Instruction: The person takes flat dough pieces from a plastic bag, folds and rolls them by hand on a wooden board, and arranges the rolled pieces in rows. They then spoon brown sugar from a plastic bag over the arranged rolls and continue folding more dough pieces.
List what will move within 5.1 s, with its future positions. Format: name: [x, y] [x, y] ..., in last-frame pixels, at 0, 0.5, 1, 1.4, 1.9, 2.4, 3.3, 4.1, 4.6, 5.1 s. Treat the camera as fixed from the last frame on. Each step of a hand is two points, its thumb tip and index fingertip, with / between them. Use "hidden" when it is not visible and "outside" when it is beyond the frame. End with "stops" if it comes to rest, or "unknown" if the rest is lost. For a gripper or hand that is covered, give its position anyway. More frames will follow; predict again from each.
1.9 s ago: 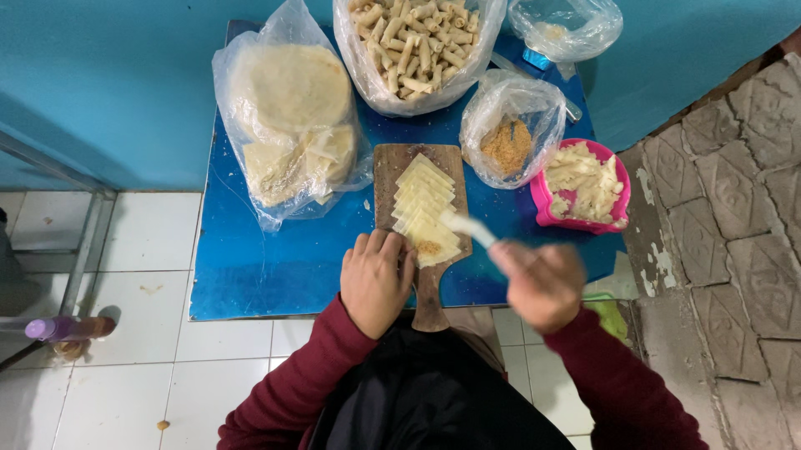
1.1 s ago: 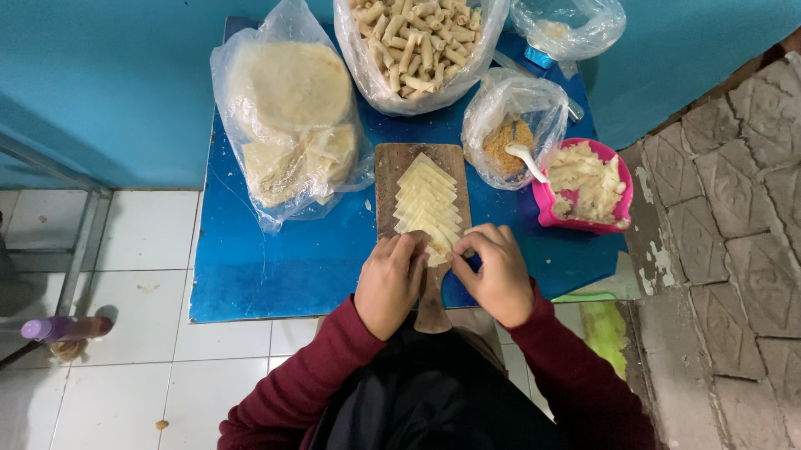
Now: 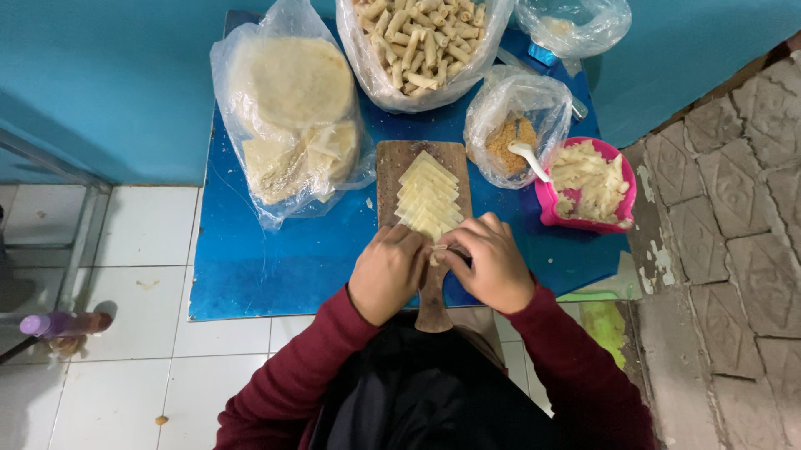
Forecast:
white plastic spoon: [529, 159] [529, 159] [529, 159] [529, 159] [529, 159] [529, 159] hidden [528, 151] [539, 132] [537, 136]
thin dough wrapper piece: [434, 250] [429, 236] [429, 237] [427, 236] [426, 231] [420, 212] hidden hidden hidden hidden
left hand: [426, 249]/[423, 248] [417, 247]/[423, 240] [416, 235]/[416, 232] [420, 241]/[420, 232] [422, 238]/[415, 231] [418, 225]/[414, 206] [421, 225]/[410, 214] stops
right hand: [442, 250]/[444, 244] [443, 241]/[442, 236] [438, 234]/[443, 230] [438, 238]/[436, 234] [436, 231]/[437, 227] [438, 220]/[429, 209] [478, 84]/[502, 34] [528, 170]/[533, 149] [545, 124]/[541, 122] [561, 121]/[549, 122]

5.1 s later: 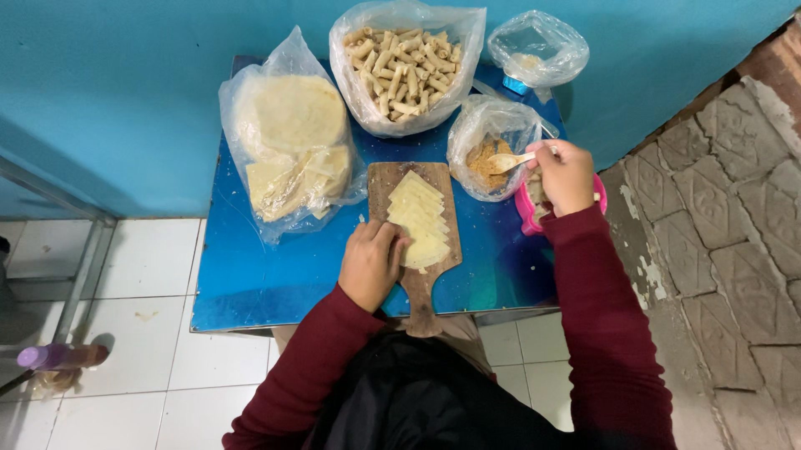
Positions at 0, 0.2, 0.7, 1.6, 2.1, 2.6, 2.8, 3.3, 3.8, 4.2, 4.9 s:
white plastic spoon: [517, 159] [516, 159] [455, 234] [501, 189] [482, 186] stops
left hand: [407, 240]/[399, 237] [401, 238]/[395, 236] [395, 251]/[386, 253] [389, 297]/[381, 281] [382, 298]/[379, 288] [389, 309]/[387, 297] [379, 306]/[376, 295] [369, 304]/[367, 294] [382, 307]/[380, 298] [379, 302]/[378, 294] [400, 318]/[374, 281]
right hand: [538, 145]/[527, 146] [546, 146]/[535, 145] [489, 222]/[478, 224] [507, 246]/[505, 227] [481, 247]/[485, 220] [484, 255]/[485, 236] [479, 260]/[478, 242] [468, 268]/[466, 251] [474, 257]/[473, 243] [471, 254]/[469, 242] [434, 319]/[437, 306]

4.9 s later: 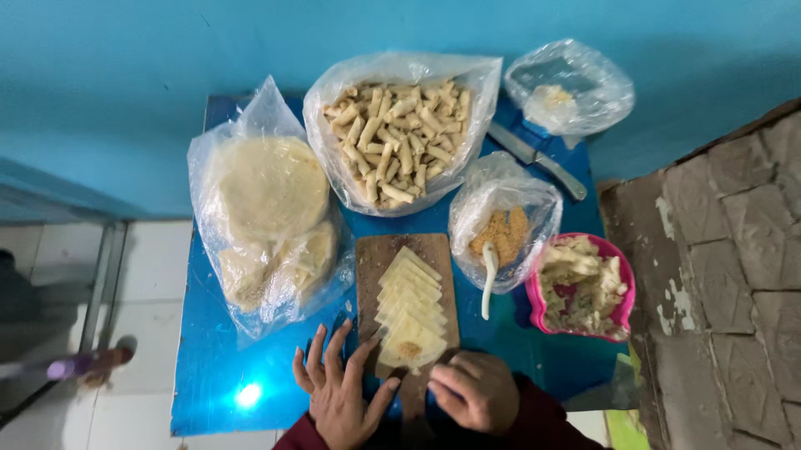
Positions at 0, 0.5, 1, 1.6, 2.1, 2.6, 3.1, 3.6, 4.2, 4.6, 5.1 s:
left hand: [397, 378]/[371, 338] [403, 379]/[374, 336] [409, 371]/[379, 326] [408, 340]/[383, 299] [390, 329]/[374, 323] [404, 329]/[393, 328] [407, 332]/[398, 315] [393, 337]/[384, 328] [396, 335]/[381, 333] [391, 335]/[385, 332] [396, 331]/[388, 332]
right hand: [433, 383]/[436, 372] [429, 380]/[437, 377] [421, 376]/[427, 369] [412, 352]/[416, 337] [416, 317]/[431, 304] [417, 322]/[429, 307] [414, 331]/[418, 302] [425, 326]/[432, 319] [426, 328]/[432, 322] [422, 328]/[427, 322] [418, 329]/[422, 323]

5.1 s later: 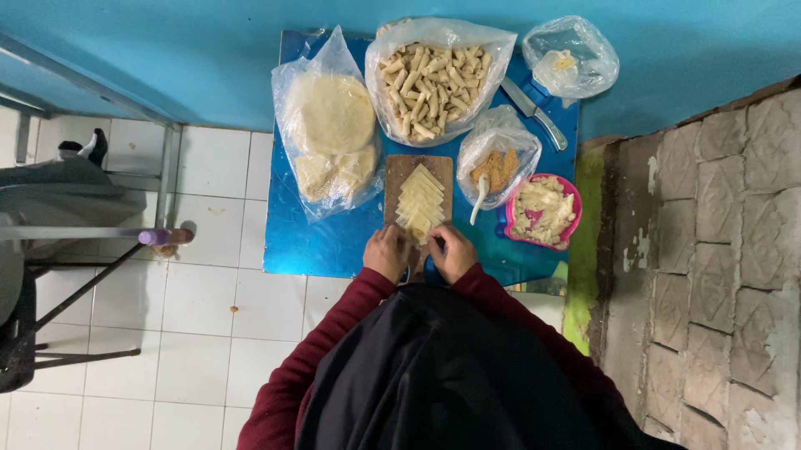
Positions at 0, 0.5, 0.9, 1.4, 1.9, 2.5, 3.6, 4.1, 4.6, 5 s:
left hand: [410, 236]/[404, 236] [413, 234]/[407, 228] [415, 232]/[412, 221] [415, 241]/[420, 226] [419, 237]/[419, 223] [423, 230]/[417, 223] [421, 217]/[418, 213] [421, 214]/[418, 211] [422, 227]/[421, 213] [416, 224]/[414, 212]

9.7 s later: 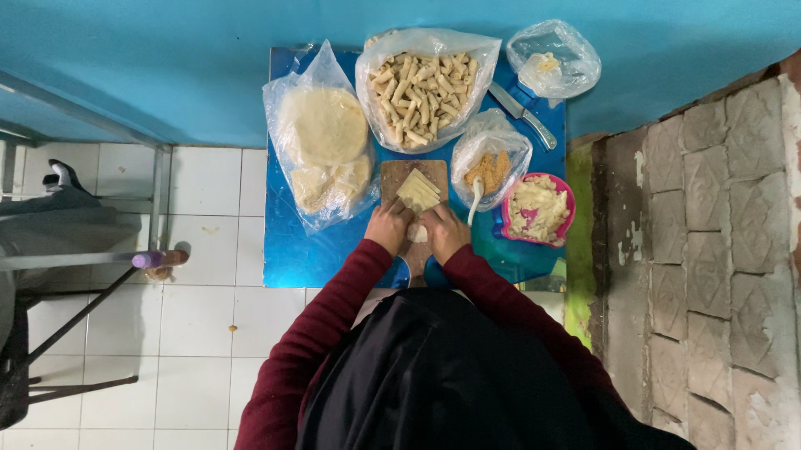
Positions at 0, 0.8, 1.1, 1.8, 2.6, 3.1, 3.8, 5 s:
thin dough wrapper piece: [417, 215] [426, 196] [421, 209] [415, 137] hidden hidden hidden hidden
left hand: [411, 219]/[415, 213] [409, 229]/[401, 213] [420, 220]/[419, 199] [424, 139]/[409, 102] [403, 227]/[406, 208] [410, 247]/[411, 240] [416, 248]/[415, 226] [416, 247]/[416, 223]
right hand: [423, 222]/[420, 219] [420, 189]/[423, 184] [421, 209]/[418, 203] [509, 241]/[521, 227] [497, 231]/[503, 223] [465, 238]/[465, 230] [440, 232]/[435, 210] [444, 243]/[428, 231]

